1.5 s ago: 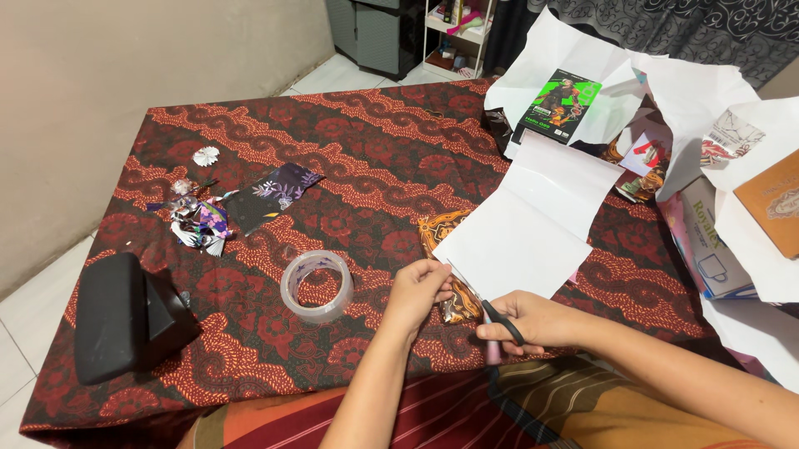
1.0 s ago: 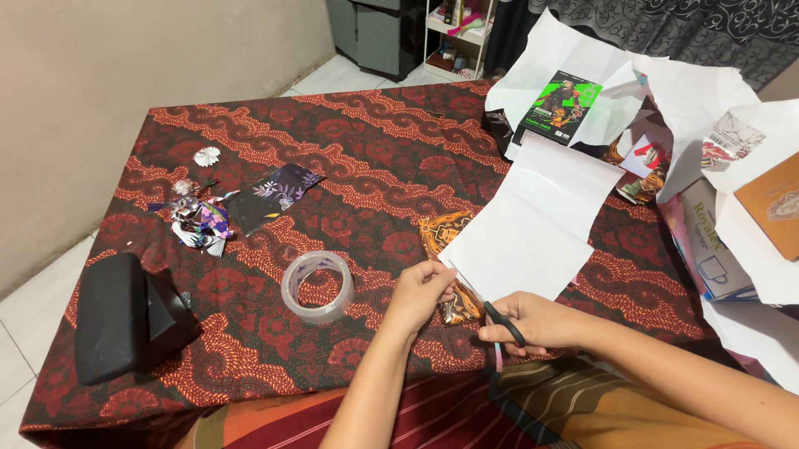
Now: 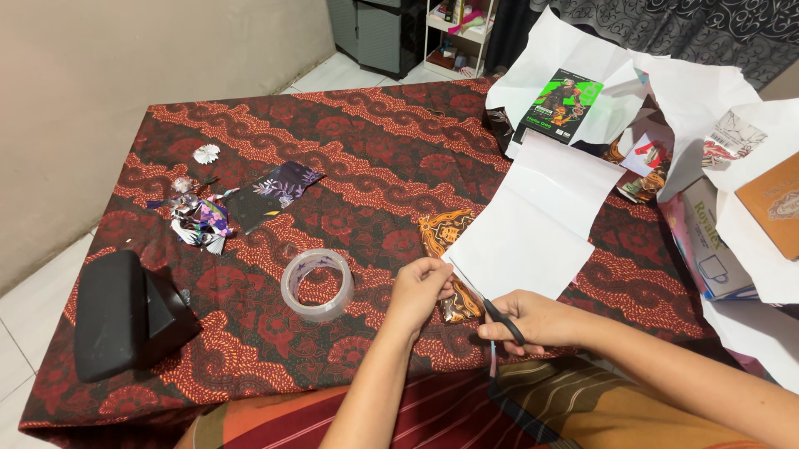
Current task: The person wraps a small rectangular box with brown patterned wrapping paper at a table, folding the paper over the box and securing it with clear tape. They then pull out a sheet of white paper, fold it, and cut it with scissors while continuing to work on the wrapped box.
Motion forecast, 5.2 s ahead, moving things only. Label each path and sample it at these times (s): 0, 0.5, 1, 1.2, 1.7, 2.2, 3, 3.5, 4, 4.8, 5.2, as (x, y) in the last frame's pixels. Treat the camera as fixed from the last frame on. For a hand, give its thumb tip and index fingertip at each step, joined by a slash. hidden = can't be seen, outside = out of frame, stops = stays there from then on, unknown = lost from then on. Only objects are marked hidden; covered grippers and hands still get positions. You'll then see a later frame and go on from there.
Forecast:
black-handled scissors: (491, 308) (490, 308) (490, 306) (491, 299) (564, 238) (591, 248) (544, 236) (517, 270) (504, 309) (495, 302) (494, 301)
folded white paper sheet: (534, 221) (537, 220) (537, 220) (542, 218) (531, 219) (534, 214) (510, 205) (516, 206) stops
thin paper strip: hidden hidden hidden (468, 290) (395, 266) (401, 258) (393, 251) stops
left hand: (449, 265)/(453, 272) (452, 267)/(454, 277) (455, 270)/(457, 279) (448, 268)/(450, 274) (359, 218)/(357, 209) (370, 243)/(372, 236) (444, 262)/(455, 268) (445, 256)/(447, 254) (451, 259)/(451, 257) (461, 263)/(452, 258) (464, 263)/(454, 262)
right hand: (480, 331)/(503, 339) (481, 333)/(503, 339) (479, 330)/(503, 336) (479, 319)/(494, 329) (534, 264)/(563, 253) (557, 271)/(573, 271) (504, 248)/(511, 256) (505, 282)/(520, 305) (499, 336)/(513, 344) (483, 331)/(500, 332) (485, 331)/(504, 332)

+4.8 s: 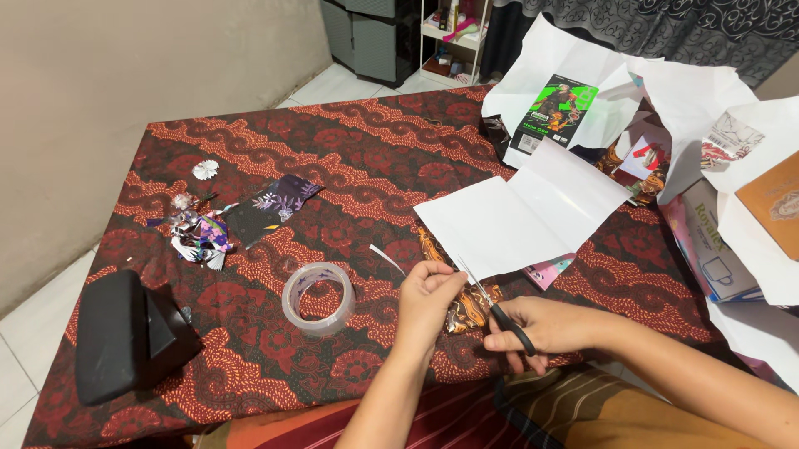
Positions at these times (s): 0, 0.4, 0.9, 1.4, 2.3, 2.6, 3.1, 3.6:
black-handled scissors: (497, 312) (496, 311) (496, 310) (497, 311) (497, 306) (496, 307) (496, 300) (500, 292)
right hand: (486, 342)/(503, 342) (488, 342)/(508, 343) (488, 340)/(510, 342) (488, 343)/(514, 344) (485, 340)/(519, 345) (483, 339)/(515, 346) (484, 330)/(508, 338) (489, 320)/(513, 328)

